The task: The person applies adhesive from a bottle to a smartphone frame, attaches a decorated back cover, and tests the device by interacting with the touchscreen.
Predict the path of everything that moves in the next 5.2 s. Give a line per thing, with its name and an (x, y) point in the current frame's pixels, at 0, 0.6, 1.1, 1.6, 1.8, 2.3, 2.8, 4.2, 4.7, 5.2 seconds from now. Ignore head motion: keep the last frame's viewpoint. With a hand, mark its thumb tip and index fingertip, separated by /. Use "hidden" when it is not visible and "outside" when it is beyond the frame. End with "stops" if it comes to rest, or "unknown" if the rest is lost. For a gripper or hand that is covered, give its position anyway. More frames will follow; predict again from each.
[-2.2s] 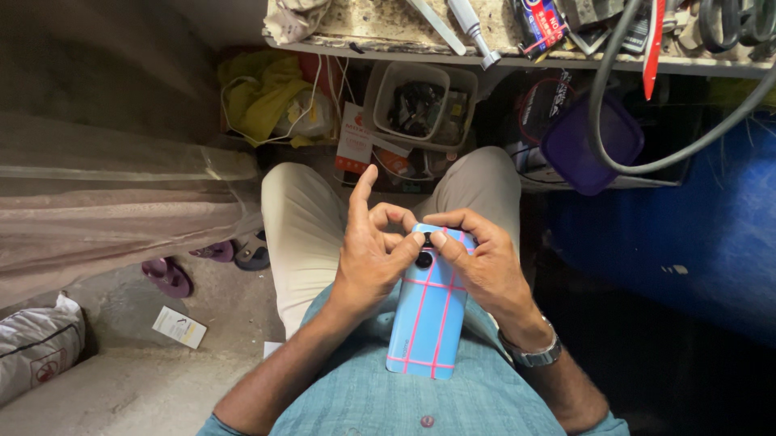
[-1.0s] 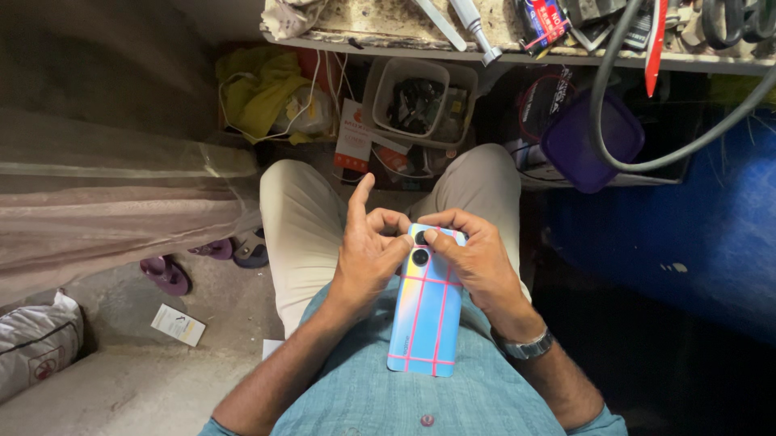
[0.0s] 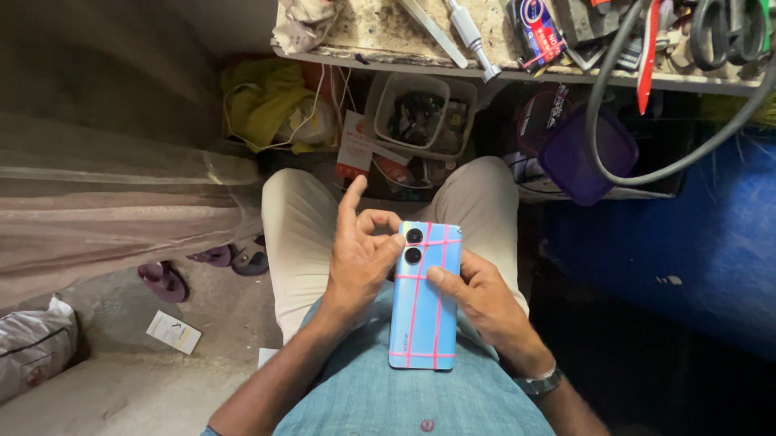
blue smartphone wrapped in pink rubber bands: (426, 296) (415, 236) (447, 259) (385, 239) (408, 227) (442, 252) (448, 263) (432, 284) (432, 268) (439, 261)
left hand: (399, 237)/(363, 179) (366, 178)/(422, 165) (410, 204)/(421, 174) (370, 191)/(408, 175) (363, 188)/(399, 171) (393, 197)/(414, 168) (415, 218)/(411, 180) (404, 245)/(377, 186) (353, 208)/(391, 189) (408, 219)/(406, 175)
right hand: (433, 270)/(420, 258) (413, 256)/(410, 214) (439, 234)/(432, 223) (399, 267)/(386, 211) (405, 247)/(400, 197) (430, 229)/(424, 214) (440, 233)/(425, 230) (431, 236)/(413, 233) (419, 236)/(426, 218) (424, 220)/(429, 215)

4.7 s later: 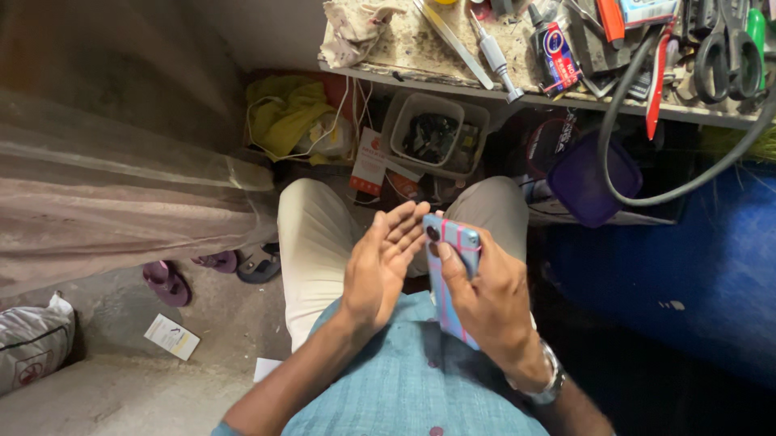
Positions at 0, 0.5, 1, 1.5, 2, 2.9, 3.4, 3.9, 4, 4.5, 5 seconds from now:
blue smartphone wrapped in pink rubber bands: (450, 279) (456, 273) (463, 279) (464, 281) (450, 268) (435, 231) (455, 228) (426, 224) (421, 236) (489, 240) (522, 257)
left hand: (377, 216)/(413, 202) (430, 230)/(429, 189) (434, 239)/(409, 184) (430, 240)/(424, 187) (408, 215)/(424, 190) (389, 185)/(403, 156) (401, 193)/(401, 159) (382, 187)/(404, 162) (380, 183)/(406, 161) (397, 178)/(404, 160) (415, 151)/(419, 142)
right hand: (440, 247)/(447, 231) (445, 233)/(449, 229) (452, 234)/(445, 232) (447, 236)/(440, 235) (437, 230)/(445, 225) (453, 265)/(430, 225) (501, 248)/(443, 229) (440, 275)/(435, 226) (425, 282)/(432, 230) (518, 265)/(478, 240) (556, 281)/(510, 258)

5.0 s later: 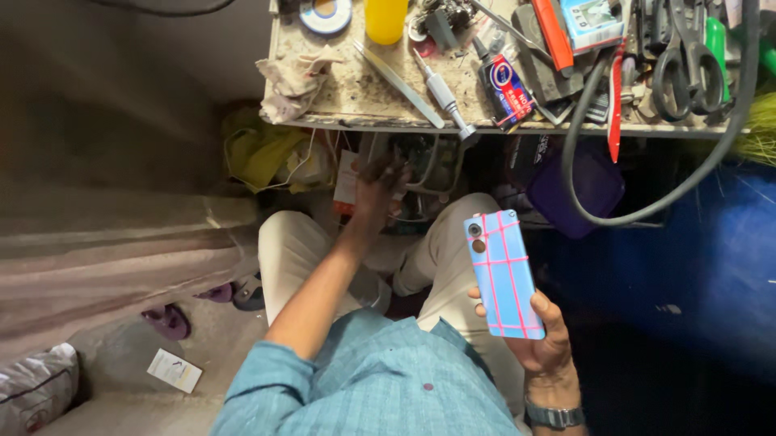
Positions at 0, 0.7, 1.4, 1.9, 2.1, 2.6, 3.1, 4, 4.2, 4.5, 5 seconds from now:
blue smartphone wrapped in pink rubber bands: (503, 275) (509, 271) (511, 284) (462, 283) (426, 276) (376, 269) (384, 280) (395, 271) (398, 269) (395, 261) (399, 260)
left hand: (391, 170)/(395, 160) (387, 191)/(413, 186) (350, 270)/(394, 238) (421, 296)/(407, 227) (396, 282)/(436, 236) (305, 235)/(392, 219) (314, 235)/(401, 221) (335, 219)/(418, 218) (339, 215)/(424, 216) (337, 210)/(421, 214) (343, 210)/(418, 208)
right hand: (538, 298)/(493, 275) (557, 290)/(495, 264) (563, 308)/(498, 264) (474, 323)/(457, 273) (423, 329)/(456, 264) (445, 320)/(434, 286) (438, 307)/(433, 271) (436, 291)/(426, 261) (440, 290)/(431, 259) (447, 285)/(435, 256) (428, 289)/(420, 267)

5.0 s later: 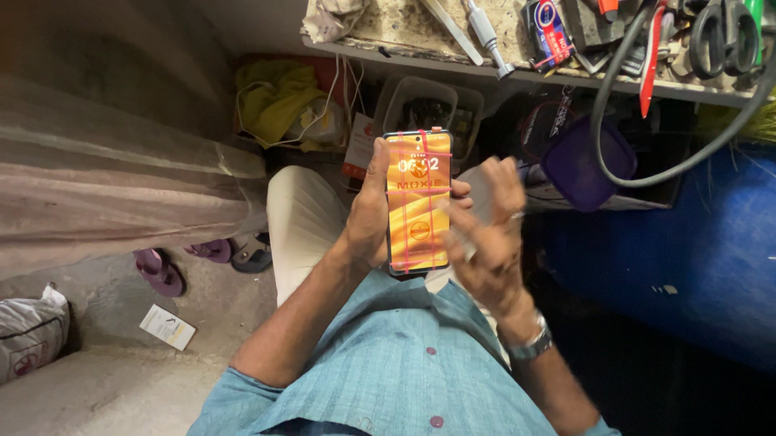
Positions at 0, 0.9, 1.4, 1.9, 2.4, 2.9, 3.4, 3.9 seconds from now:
left hand: (369, 145)/(442, 154) (372, 149)/(441, 155) (364, 150)/(439, 156) (363, 148)/(436, 154) (356, 145)/(440, 161) (351, 141)/(439, 164) stops
right hand: (445, 232)/(440, 209) (417, 238)/(411, 206) (435, 231)/(432, 200) (421, 242)/(419, 215) (472, 235)/(472, 206) (505, 241)/(501, 224) (497, 244)/(489, 230) (496, 243)/(489, 231)

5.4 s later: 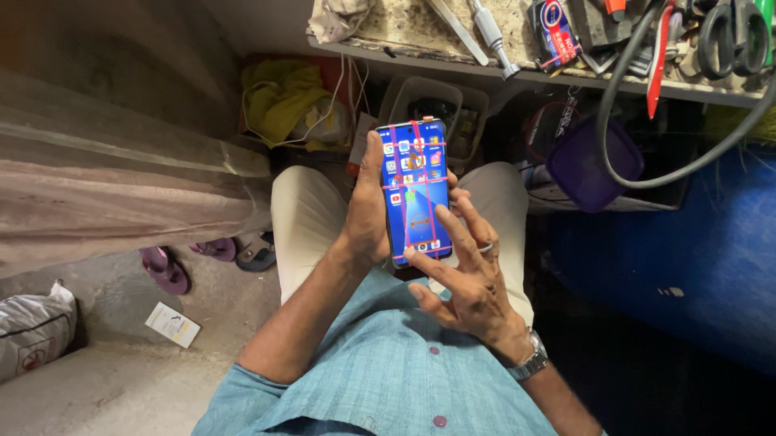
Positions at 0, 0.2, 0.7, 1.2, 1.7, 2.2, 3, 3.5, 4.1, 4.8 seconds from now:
blue smartphone wrapped in pink rubber bands: (415, 194) (412, 193) (410, 193) (410, 191) (410, 194) (408, 192) (408, 199) (427, 215) (657, 149) outside
left hand: (363, 135)/(435, 148) (358, 137)/(436, 149) (354, 138)/(436, 147) (353, 136)/(437, 144) (349, 138)/(435, 146) (350, 138)/(435, 151) (347, 138)/(434, 150) (380, 162)/(450, 161) (335, 182)/(373, 169) (340, 219)/(351, 209)
right hand: (411, 287)/(408, 258) (430, 285)/(426, 252) (461, 276)/(456, 249) (459, 276)/(454, 255) (438, 285)/(435, 259) (446, 282)/(445, 254) (459, 276)/(456, 253) (447, 248)/(427, 241) (670, 189)/(643, 189) (736, 22)/(727, 14)

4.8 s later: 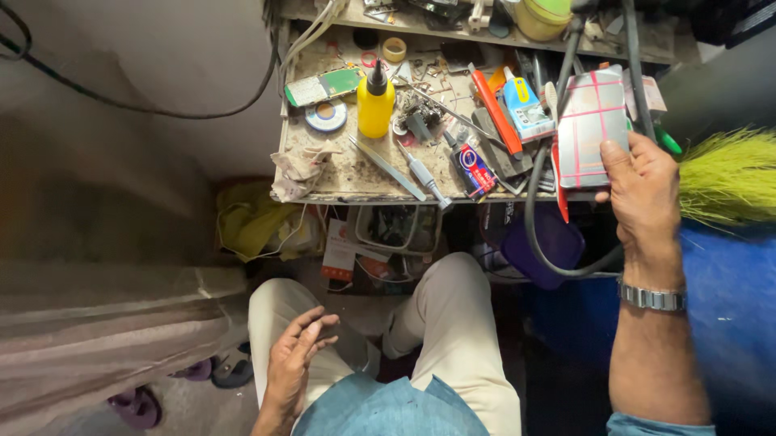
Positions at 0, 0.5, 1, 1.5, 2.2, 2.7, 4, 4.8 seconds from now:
blue smartphone wrapped in pink rubber bands: (593, 128) (587, 125) (578, 142) stops
clear plastic tub of small dark parts: (387, 226) (387, 226) (387, 226) (387, 226) (387, 226) (387, 226) (386, 218) (431, 265)
left hand: (314, 325)/(323, 310) (325, 324)/(336, 311) (323, 328)/(338, 315) (305, 353)/(324, 343) (310, 355)/(327, 341) (321, 327)/(353, 293) (279, 344)/(308, 315) (242, 355)/(328, 297)
right hand: (604, 141)/(598, 132) (596, 148)/(620, 138) (484, 252)/(485, 244) (382, 258)/(391, 259) (401, 306)/(400, 287) (416, 320)/(413, 299) (395, 230)/(404, 228) (472, 281)/(470, 282)

